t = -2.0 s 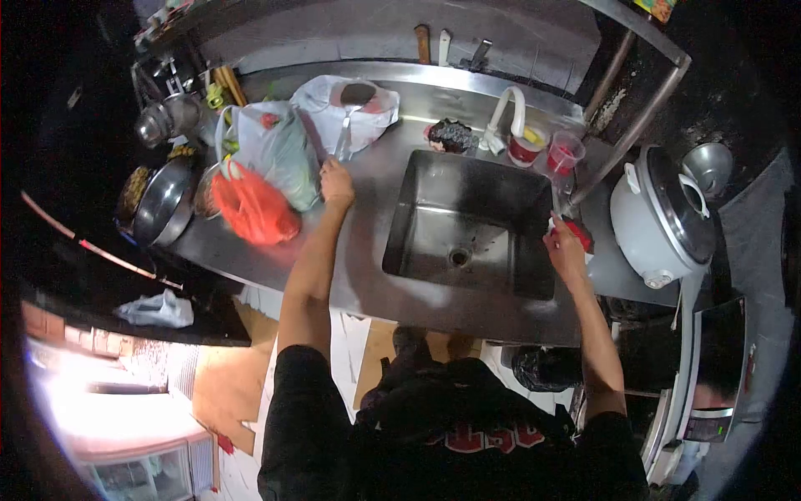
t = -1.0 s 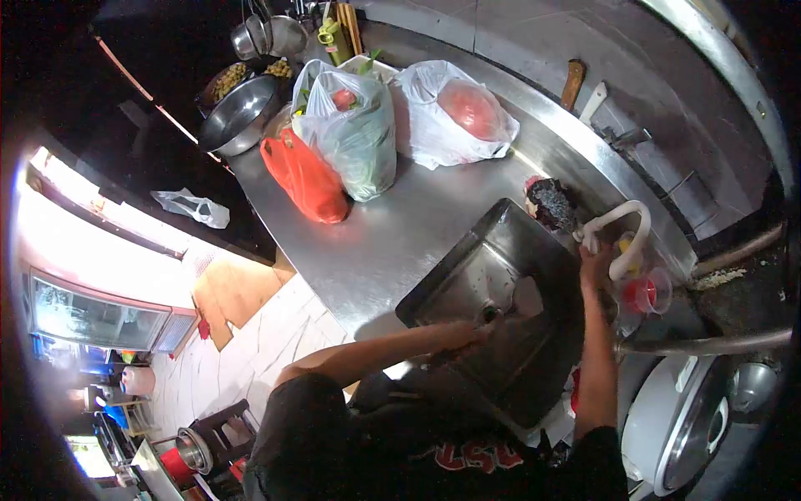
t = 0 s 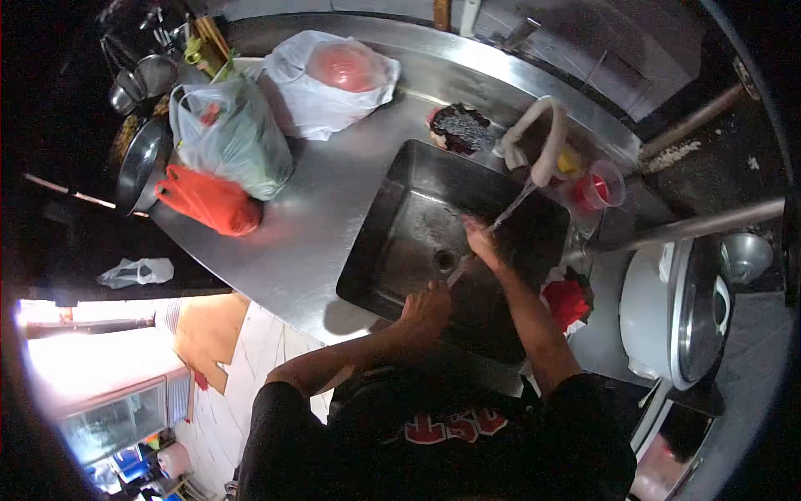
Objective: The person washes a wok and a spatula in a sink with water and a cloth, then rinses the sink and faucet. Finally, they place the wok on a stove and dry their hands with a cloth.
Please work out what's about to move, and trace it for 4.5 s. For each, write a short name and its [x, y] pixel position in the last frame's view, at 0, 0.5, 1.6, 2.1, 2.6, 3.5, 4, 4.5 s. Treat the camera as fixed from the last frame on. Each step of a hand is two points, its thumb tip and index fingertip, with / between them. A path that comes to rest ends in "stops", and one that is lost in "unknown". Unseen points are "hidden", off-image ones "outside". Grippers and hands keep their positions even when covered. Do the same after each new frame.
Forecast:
metal spatula: [461, 266] [452, 260] [448, 265] [393, 294] [375, 328] hidden hidden hidden
left hand: [438, 296]/[439, 283] [450, 264]/[442, 247] [420, 294]/[421, 280] [390, 310]/[394, 311] [367, 320]/[362, 328] [140, 192]/[140, 185] [125, 166]/[122, 152] [475, 332]/[504, 330]
right hand: [464, 228]/[471, 229] [455, 248]/[452, 238] [531, 140]/[518, 139] [483, 275]/[488, 250] [479, 298]/[496, 275] [361, 332]/[379, 280] [410, 324]/[415, 300] [435, 485]/[455, 484]

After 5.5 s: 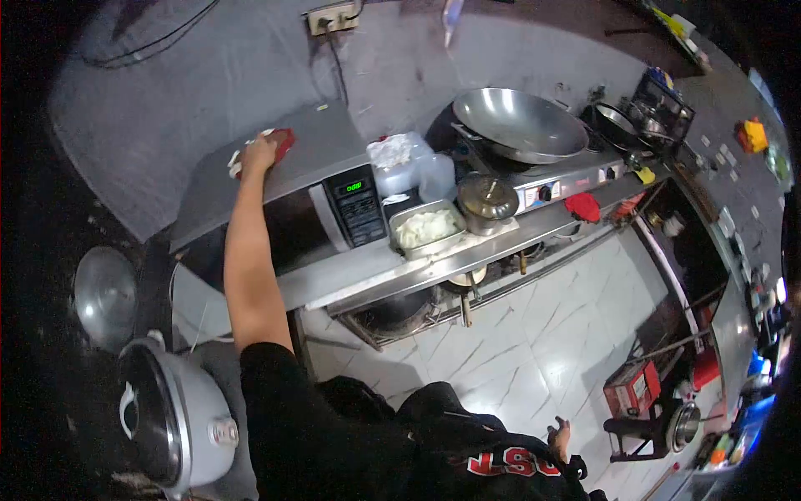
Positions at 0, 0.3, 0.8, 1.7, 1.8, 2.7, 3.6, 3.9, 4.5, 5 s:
red, brown and white drying cloth: [269, 148] [294, 135] [529, 273] [584, 357] [586, 357] [576, 341] [605, 393] [628, 311] [640, 323] [619, 363]
left hand: [273, 139]/[265, 137] [294, 118]/[284, 118] [534, 280]/[520, 259] [597, 344]/[598, 338] [603, 342]/[604, 337] [584, 326]/[582, 315] [616, 373]/[623, 367] [628, 308]/[634, 290] [652, 351]/[654, 360] [708, 350]/[712, 281]
right hand: [550, 426]/[557, 415] [573, 350]/[577, 337] [513, 258]/[495, 247] [671, 325]/[638, 264] [672, 339]/[647, 277] [557, 363]/[558, 351] [709, 293]/[706, 258] [634, 341]/[645, 298] [660, 331]/[643, 312] [635, 376]/[630, 343]

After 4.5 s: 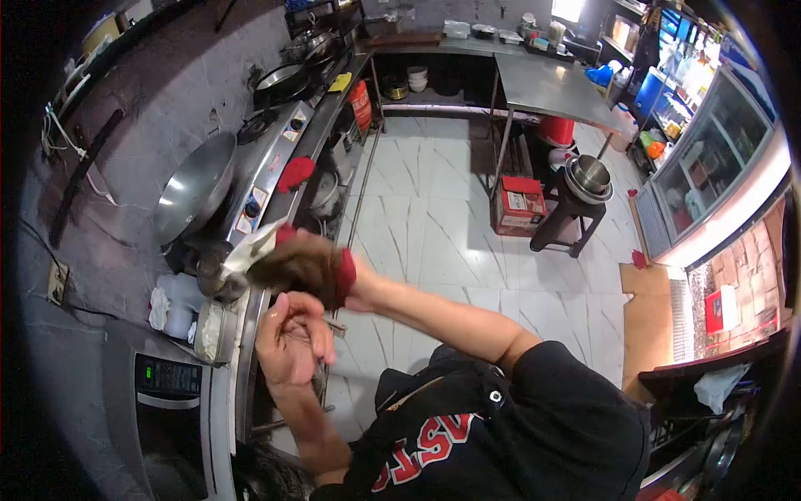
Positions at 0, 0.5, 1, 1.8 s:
red, brown and white drying cloth: [294, 264] [304, 320] [343, 242] [415, 315]
left hand: [279, 301]/[307, 292] [203, 307]/[191, 224] [386, 289]/[352, 252] [418, 362]/[432, 350]
right hand: [306, 252]/[279, 259] [306, 325]/[286, 300] [341, 242]/[335, 248] [402, 316]/[391, 323]

